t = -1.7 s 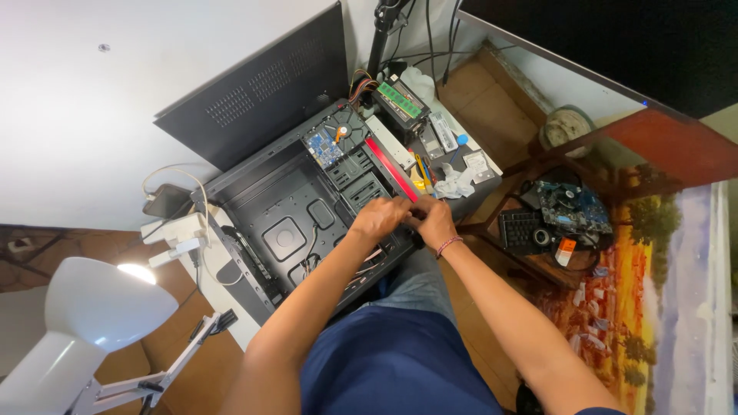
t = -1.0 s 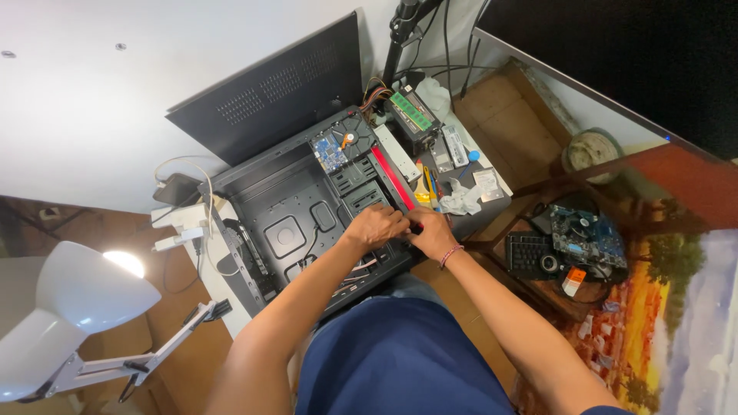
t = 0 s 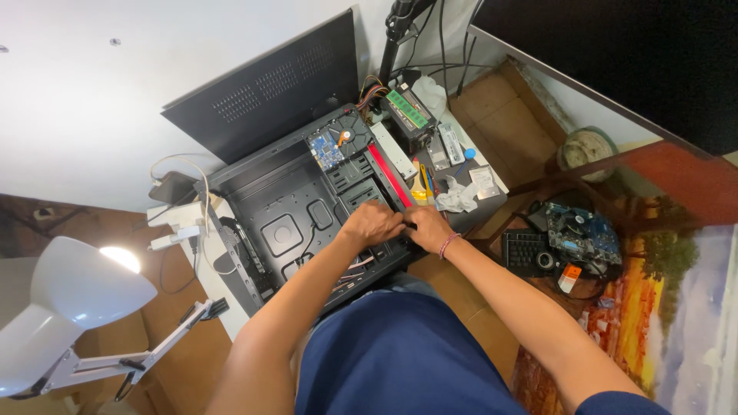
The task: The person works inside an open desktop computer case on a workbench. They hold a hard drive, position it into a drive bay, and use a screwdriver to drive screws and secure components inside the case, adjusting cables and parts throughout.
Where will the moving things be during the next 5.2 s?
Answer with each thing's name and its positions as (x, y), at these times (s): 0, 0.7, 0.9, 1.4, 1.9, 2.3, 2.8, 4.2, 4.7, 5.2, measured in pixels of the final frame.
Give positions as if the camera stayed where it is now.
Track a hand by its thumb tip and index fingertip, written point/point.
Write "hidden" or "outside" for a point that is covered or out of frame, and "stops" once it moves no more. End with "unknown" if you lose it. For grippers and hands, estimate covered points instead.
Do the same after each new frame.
blue-handled screwdriver: (409, 225) (404, 224) (403, 226) (397, 219) (393, 221) (406, 219) (398, 223) (402, 221) (387, 220) (395, 222)
left hand: (403, 226)/(391, 221) (351, 222)/(343, 230) (360, 241)/(349, 235) stops
right hand: (401, 228)/(407, 223) (401, 225)/(413, 226) (402, 229)/(415, 231) (400, 223)/(407, 224) (391, 223)/(403, 219) (396, 220)/(409, 222) (396, 220)/(410, 234) (396, 223)/(404, 222) (383, 221)/(393, 217) (397, 224)/(406, 224)

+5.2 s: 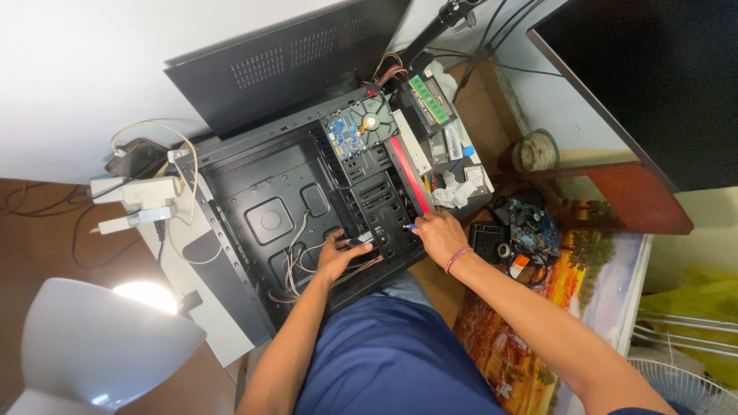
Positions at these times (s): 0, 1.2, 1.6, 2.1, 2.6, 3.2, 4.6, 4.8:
right hand: (415, 230)/(424, 230) (419, 228)/(415, 219) (418, 225)/(417, 213) (419, 223)/(418, 210) (421, 228)/(424, 213) (422, 227)/(424, 213) (417, 234)/(416, 227) (422, 235)/(411, 228)

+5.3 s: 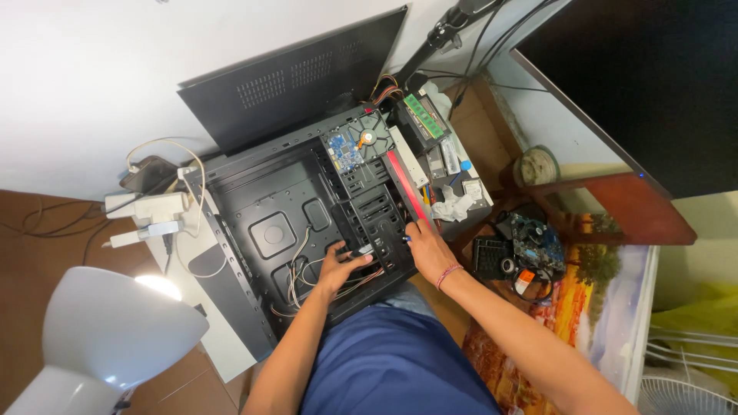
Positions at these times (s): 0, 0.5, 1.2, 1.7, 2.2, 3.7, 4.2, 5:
right hand: (409, 242)/(409, 235) (413, 236)/(422, 232) (411, 237)/(405, 224) (418, 231)/(426, 230) (416, 241)/(411, 235) (417, 236)/(417, 229) (415, 233)/(416, 226) (406, 236)/(405, 223)

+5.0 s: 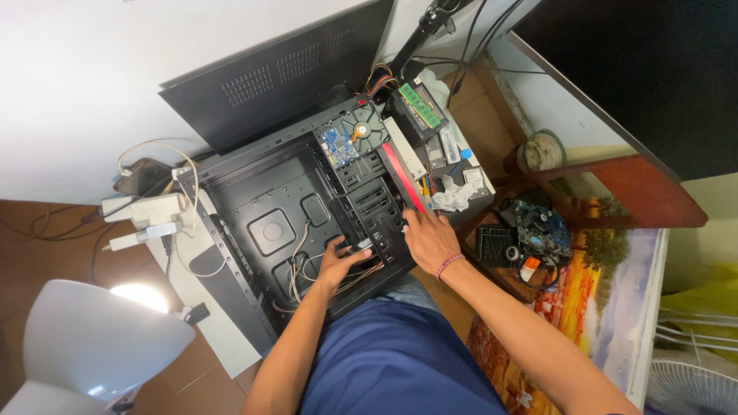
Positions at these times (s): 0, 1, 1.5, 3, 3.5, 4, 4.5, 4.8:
right hand: (406, 230)/(405, 218) (401, 225)/(404, 213) (412, 232)/(417, 228) (407, 230)/(409, 221) (407, 236)/(413, 231) (407, 230)/(407, 224) (413, 235)/(413, 225) (418, 240)/(419, 229)

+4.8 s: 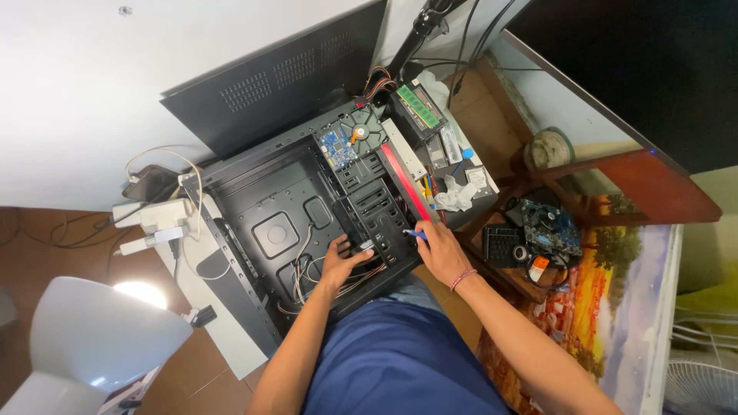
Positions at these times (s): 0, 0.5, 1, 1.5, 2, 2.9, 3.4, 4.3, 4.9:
blue-handled screwdriver: (417, 234) (435, 236) (437, 237) (446, 221) (451, 211) (452, 203) (450, 210) (446, 217) (449, 218)
left hand: (369, 253)/(343, 236) (389, 242)/(387, 232) (403, 230)/(406, 228) (407, 226)/(406, 221) (412, 223)/(402, 219) (410, 229)/(411, 226) (407, 227)/(405, 222) (400, 229)/(402, 228) (397, 229)/(401, 223)
right hand: (419, 240)/(419, 229) (431, 239)/(436, 227) (435, 240)/(438, 233) (444, 223)/(443, 217) (449, 214)/(448, 208) (451, 206)/(448, 201) (450, 212)/(446, 207) (445, 220)/(441, 214) (448, 220)/(444, 215)

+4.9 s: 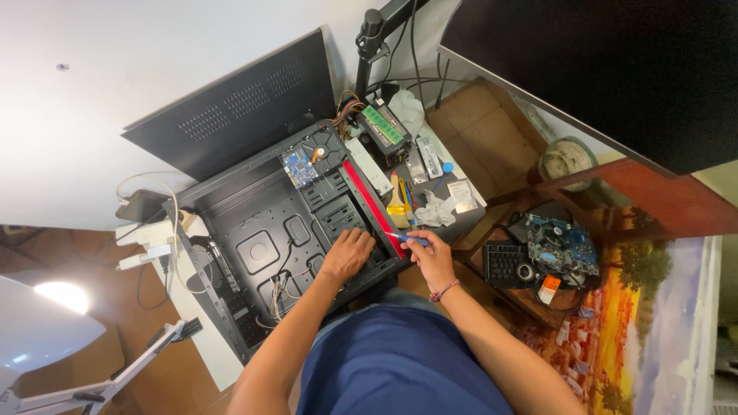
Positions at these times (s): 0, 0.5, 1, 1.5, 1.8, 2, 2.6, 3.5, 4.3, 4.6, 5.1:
blue-handled screwdriver: (412, 239) (410, 239) (402, 234) (373, 235) (355, 238) (350, 244) (355, 243) (432, 153) (428, 149) (434, 157) (419, 181)
left hand: (363, 251)/(367, 244) (369, 247)/(365, 238) (341, 240)/(335, 236) (341, 242)/(325, 222) (327, 252)/(308, 228) (318, 254)/(301, 227) (325, 251)/(301, 214) (320, 241)/(298, 237) (314, 243)/(301, 242) (322, 242)/(315, 240) (323, 251)/(319, 248)
right hand: (410, 242)/(408, 236) (408, 241)/(407, 236) (401, 237)/(400, 233) (365, 243)/(358, 242) (347, 241)/(334, 243) (341, 246)/(329, 249) (343, 245)/(336, 250) (418, 159)/(421, 157) (420, 155)/(419, 149) (428, 156)/(424, 159) (428, 166)/(418, 174)

